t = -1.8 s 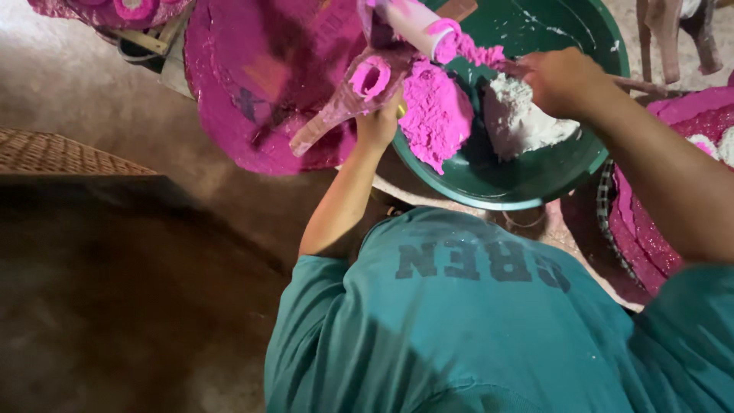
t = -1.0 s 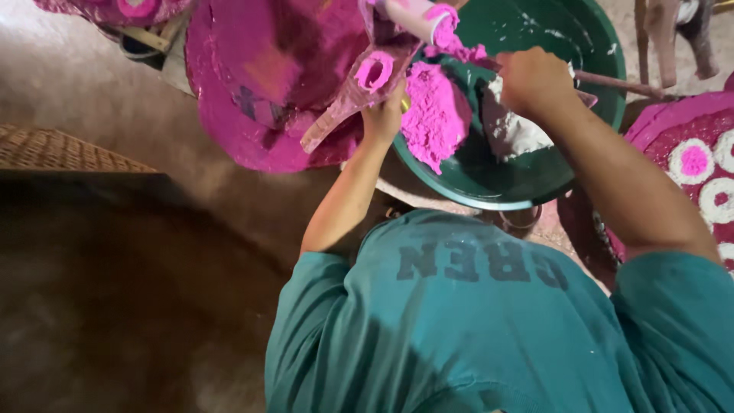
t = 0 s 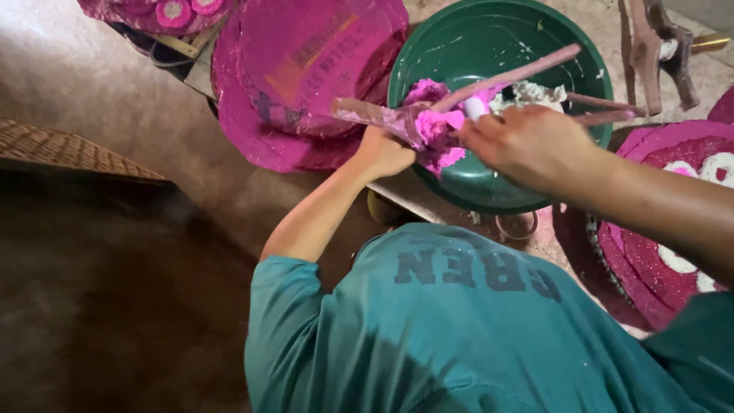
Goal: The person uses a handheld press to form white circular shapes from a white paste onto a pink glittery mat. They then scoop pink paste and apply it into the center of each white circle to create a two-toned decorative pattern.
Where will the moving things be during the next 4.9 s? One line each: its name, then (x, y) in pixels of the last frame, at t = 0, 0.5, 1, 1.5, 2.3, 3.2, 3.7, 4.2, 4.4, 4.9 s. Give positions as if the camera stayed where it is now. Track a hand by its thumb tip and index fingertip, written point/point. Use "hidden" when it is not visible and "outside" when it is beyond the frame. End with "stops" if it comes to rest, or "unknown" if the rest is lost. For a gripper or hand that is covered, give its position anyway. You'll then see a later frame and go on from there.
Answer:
wooden and brass press with pink paste: (427, 124) (378, 80) (384, 64) (391, 53) (417, 102) (378, 80) (380, 64) (356, 71) (266, 54) (419, 123)
wooden spatula with pink paste: (539, 117) (448, 113) (462, 107) (462, 105) (510, 101) (446, 87) (438, 117) (454, 94) (502, 92) (538, 98)
left hand: (425, 132)/(429, 103) (396, 95)/(391, 90) (406, 81)/(397, 63) (402, 69)/(393, 53) (422, 108)/(432, 77) (387, 80)/(383, 67) (394, 77)/(379, 39) (358, 77)/(351, 55) (301, 73)/(300, 72) (445, 159)/(450, 132)
right hand: (499, 140)/(473, 122) (488, 146)/(466, 113) (494, 135)/(486, 142) (486, 134)/(473, 108) (477, 120)/(473, 105) (487, 134)/(466, 93) (458, 136)/(448, 111) (488, 111)/(461, 78) (520, 113)/(520, 105) (489, 86)/(498, 85)

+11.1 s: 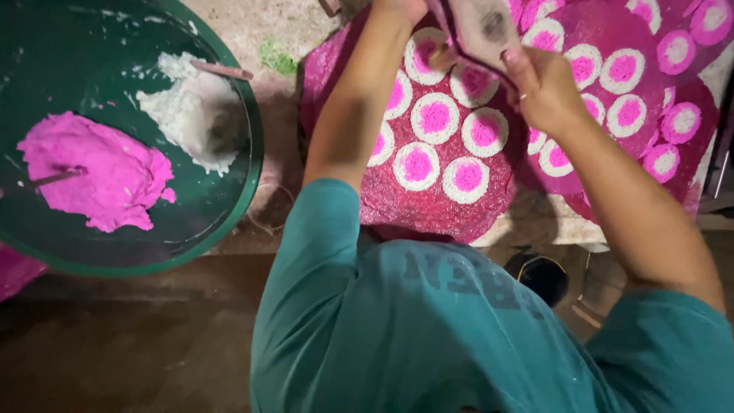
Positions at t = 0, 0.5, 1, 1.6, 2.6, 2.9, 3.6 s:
wooden and brass press with pink paste: (476, 31) (314, 35) outside outside stops
dark pink glittery mat with paste circles: (436, 128) (436, 128) (436, 128) (436, 128) (471, 133) (562, 195) (570, 189)
right hand: (506, 44)/(494, 70) outside outside (547, 66)/(552, 57) (508, 137)/(513, 137) (584, 213)/(586, 216) (564, 251)/(567, 253)

